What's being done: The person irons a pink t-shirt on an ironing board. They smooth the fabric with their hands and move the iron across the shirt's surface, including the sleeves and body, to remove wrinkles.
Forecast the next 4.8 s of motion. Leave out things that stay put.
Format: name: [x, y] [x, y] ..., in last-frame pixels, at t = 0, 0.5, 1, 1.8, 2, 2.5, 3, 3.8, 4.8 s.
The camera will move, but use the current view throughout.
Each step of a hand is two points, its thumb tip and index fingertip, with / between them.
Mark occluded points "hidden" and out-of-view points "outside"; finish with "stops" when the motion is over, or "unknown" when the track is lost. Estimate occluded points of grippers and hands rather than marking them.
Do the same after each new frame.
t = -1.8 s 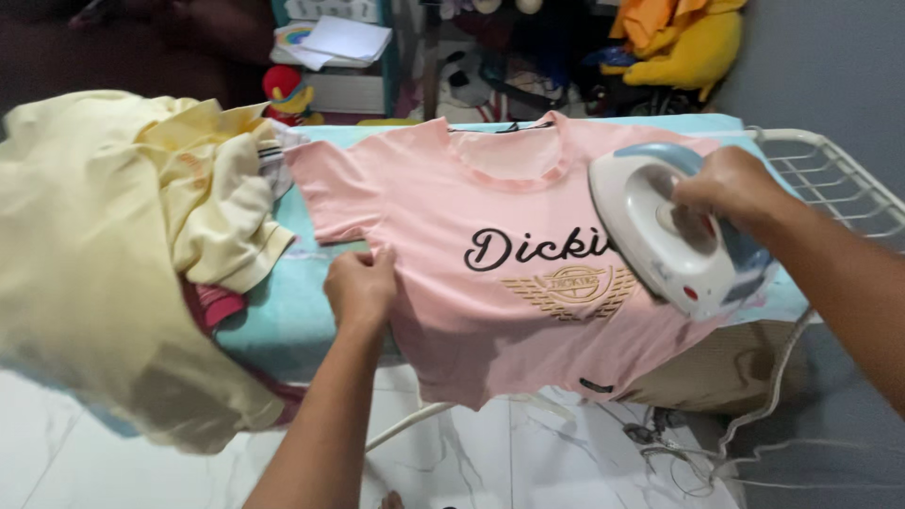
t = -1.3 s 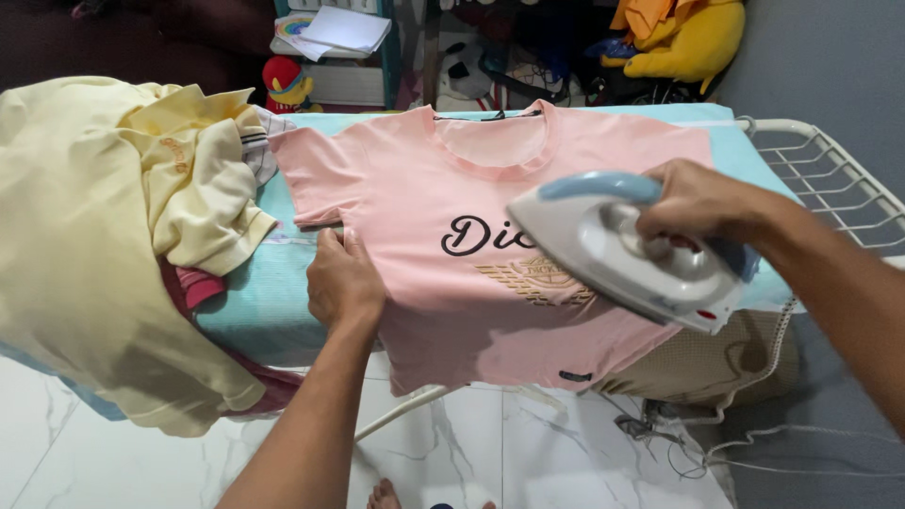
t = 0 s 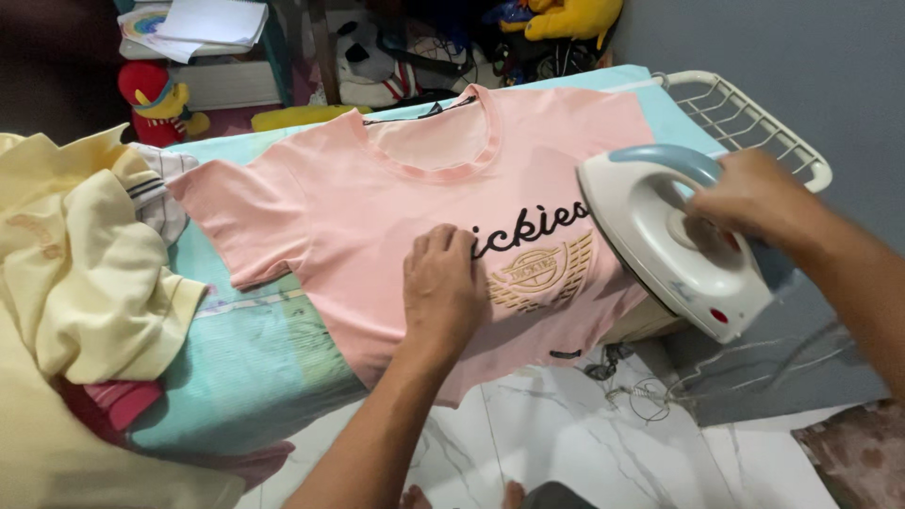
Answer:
white and blue iron: [673, 238] [675, 237] [659, 217] [581, 233] [659, 239] [725, 221] [726, 183] [676, 142] [687, 136]
pink Dickies t-shirt: [452, 247] [469, 246] [471, 234] [466, 244] [463, 243] [452, 245] [455, 251] [459, 242] [481, 181]
left hand: [476, 262]/[473, 244] [347, 270]/[279, 298] [309, 241]/[273, 238] [480, 214]/[465, 181] [551, 233]/[534, 196] [550, 234]/[541, 210] [625, 226]/[616, 222] [314, 224]/[304, 212] [206, 14]/[183, 2]
right hand: [703, 234]/[708, 214] [725, 237]/[710, 218] [691, 205]/[681, 195] [609, 205]/[608, 198] [704, 229]/[693, 209] [764, 210]/[757, 194] [734, 154]/[747, 166] [657, 94]/[680, 55] outside

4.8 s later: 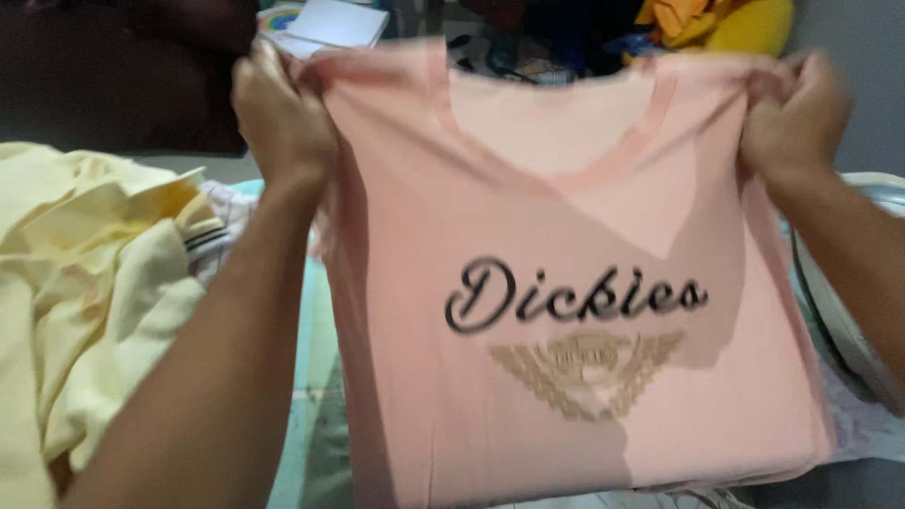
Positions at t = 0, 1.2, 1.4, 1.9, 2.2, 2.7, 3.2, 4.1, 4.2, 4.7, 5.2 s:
white and blue iron: [855, 290] [855, 290] [819, 303] [838, 336] [839, 362] [852, 307] [763, 259] [685, 217] [689, 219] [726, 266] [719, 225]
pink Dickies t-shirt: [566, 297] [516, 334] [504, 331] [488, 349] [457, 352] [462, 366] [468, 346] [456, 361] [454, 366] [491, 357] [491, 356]
left hand: [304, 70]/[283, 56] [313, 326]/[282, 308] [385, 315]/[360, 282] [687, 295]/[697, 275] [715, 275]/[702, 257] [706, 292]/[716, 258] [670, 299]/[674, 287] [679, 291]/[678, 288] [686, 294]/[688, 291] [689, 304]/[694, 304] [678, 303]/[685, 296]
right hand: [761, 75]/[773, 84] [752, 360]/[729, 350] [855, 292]/[899, 244] [899, 346]/[896, 327] [903, 359]/[902, 333] outside [822, 242]/[812, 218] [729, 205]/[733, 188] [733, 202]/[739, 185] [772, 261]/[774, 259] [760, 228]/[758, 217]

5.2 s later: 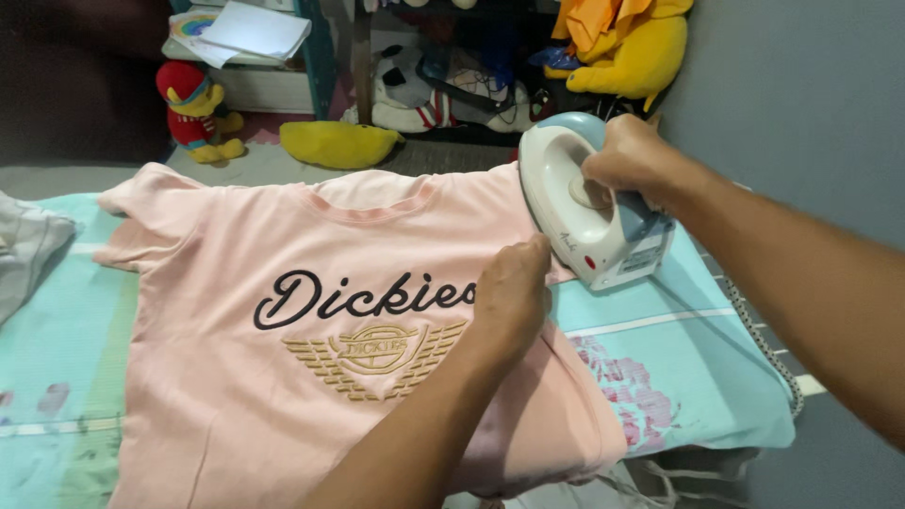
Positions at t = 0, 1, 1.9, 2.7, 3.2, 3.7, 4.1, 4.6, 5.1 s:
white and blue iron: [591, 201] [699, 286] [724, 286] [586, 309] [541, 351] [457, 279] [393, 313] [352, 342] [345, 342]
pink Dickies t-shirt: [368, 328] [330, 321] [373, 308] [406, 329] [374, 353] [361, 399] [342, 434] [335, 428] [357, 375]
left hand: [531, 268]/[537, 261] [551, 220]/[548, 215] [590, 364]/[596, 360] [306, 292]/[269, 255] [236, 303]/[222, 310] [224, 330]/[222, 341] [199, 342]/[198, 360] [185, 347]/[184, 365] [148, 293]/[152, 301]
right hand: [603, 197]/[605, 188] [714, 275]/[716, 255] [731, 267]/[749, 252] [593, 285]/[607, 277] [558, 340]/[541, 302] [470, 260]/[448, 225] [408, 280]/[396, 250] [377, 301]/[355, 278] [365, 316]/[346, 282]

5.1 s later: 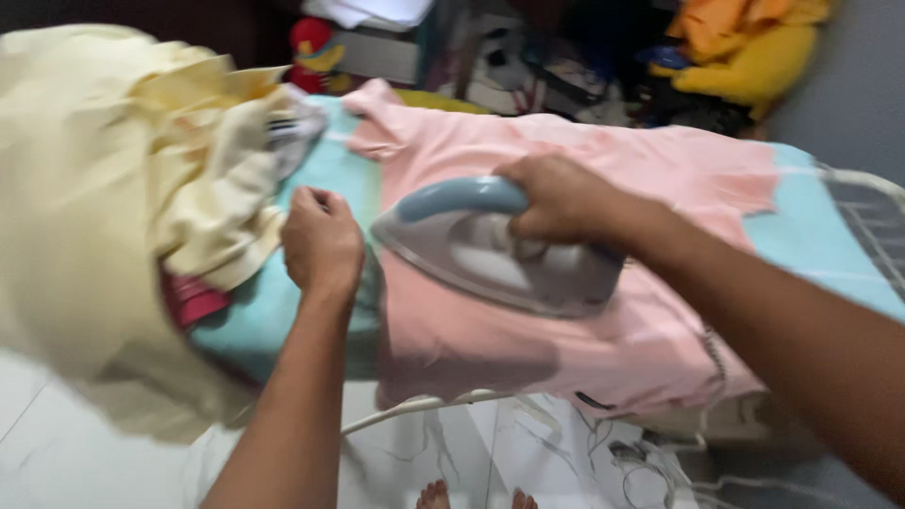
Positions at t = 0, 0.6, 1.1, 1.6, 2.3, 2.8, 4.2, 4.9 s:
white and blue iron: [502, 245] [646, 268] [666, 272] [642, 244] [510, 231] [495, 189] [455, 207] [473, 263]
pink Dickies t-shirt: [552, 269] [552, 269] [552, 269] [552, 269] [559, 269] [552, 276] [559, 272] [569, 276]
left hand: [330, 193]/[326, 202] [519, 233]/[492, 195] [493, 238]/[470, 198] [433, 249]/[416, 226] [353, 268]/[344, 282] [360, 271]/[349, 288] [360, 276]/[353, 292] [341, 282]/[328, 287]
right hand: [517, 229]/[499, 202] [671, 250]/[660, 234] [696, 253]/[690, 231] [670, 228]/[665, 205] [525, 208]/[508, 190] [504, 164]/[492, 147] [460, 218]/[456, 160] [490, 232]/[478, 213]

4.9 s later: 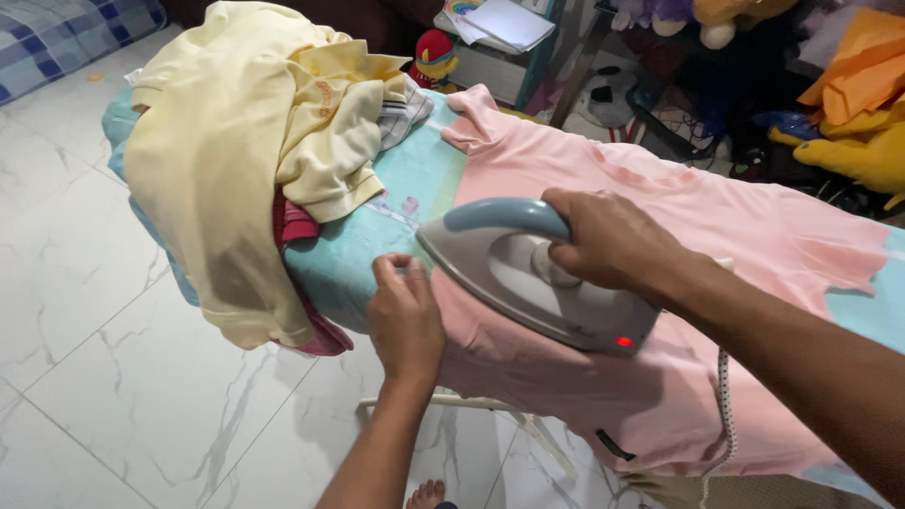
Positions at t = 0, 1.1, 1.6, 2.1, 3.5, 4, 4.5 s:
white and blue iron: [537, 273] [572, 243] [640, 238] [705, 328] [714, 310] [710, 311] [711, 304]
pink Dickies t-shirt: [629, 304] [635, 312] [632, 302] [605, 289] [581, 281] [581, 281] [577, 271]
left hand: [416, 259]/[403, 260] [431, 274]/[412, 265] [414, 289]/[399, 283] [548, 284]/[519, 232] [772, 304]/[702, 219] [775, 305]/[699, 223] [782, 293]/[711, 222]
right hand: [561, 248]/[555, 228] [581, 220]/[571, 194] [655, 214]/[656, 190] [743, 312]/[741, 296] [763, 442]/[780, 463] [779, 450]/[795, 471] [807, 467]/[823, 493]

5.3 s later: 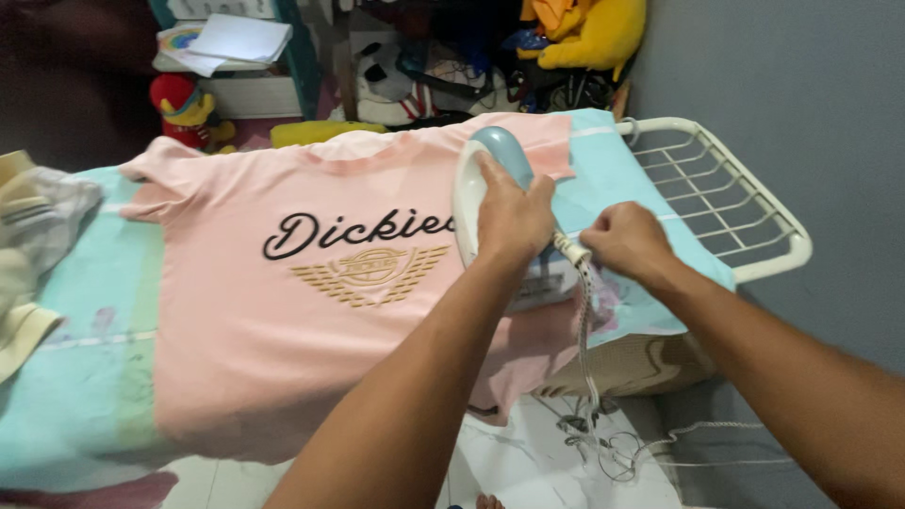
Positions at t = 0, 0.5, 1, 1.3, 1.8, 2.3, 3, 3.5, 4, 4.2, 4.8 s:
white and blue iron: [512, 219] [521, 192] [543, 240] [565, 261] [472, 290] [450, 289] [545, 185] [510, 208] [432, 171] [404, 225] [355, 252]
pink Dickies t-shirt: [365, 269] [370, 265] [370, 265] [391, 266] [395, 273] [417, 261] [408, 266] [408, 266] [438, 256] [444, 264] [433, 267]
left hand: [543, 180]/[469, 152] [546, 148]/[511, 152] [297, 256]/[288, 227] [220, 315]/[166, 336] [196, 305]/[189, 323] [203, 296]/[188, 302] [445, 264]/[399, 222] [326, 271]/[312, 238] [264, 273]/[235, 269] [251, 279]/[244, 283] [233, 307]/[233, 320]
right hand: [586, 237]/[595, 245] [553, 131]/[560, 150] [564, 222]/[559, 198] [576, 251]/[562, 228] [481, 283]/[465, 253] [464, 283]/[437, 256] [553, 164]/[564, 145] [514, 190]/[510, 181] [443, 151]/[444, 138] [412, 210]/[395, 180] [358, 229]/[339, 207]

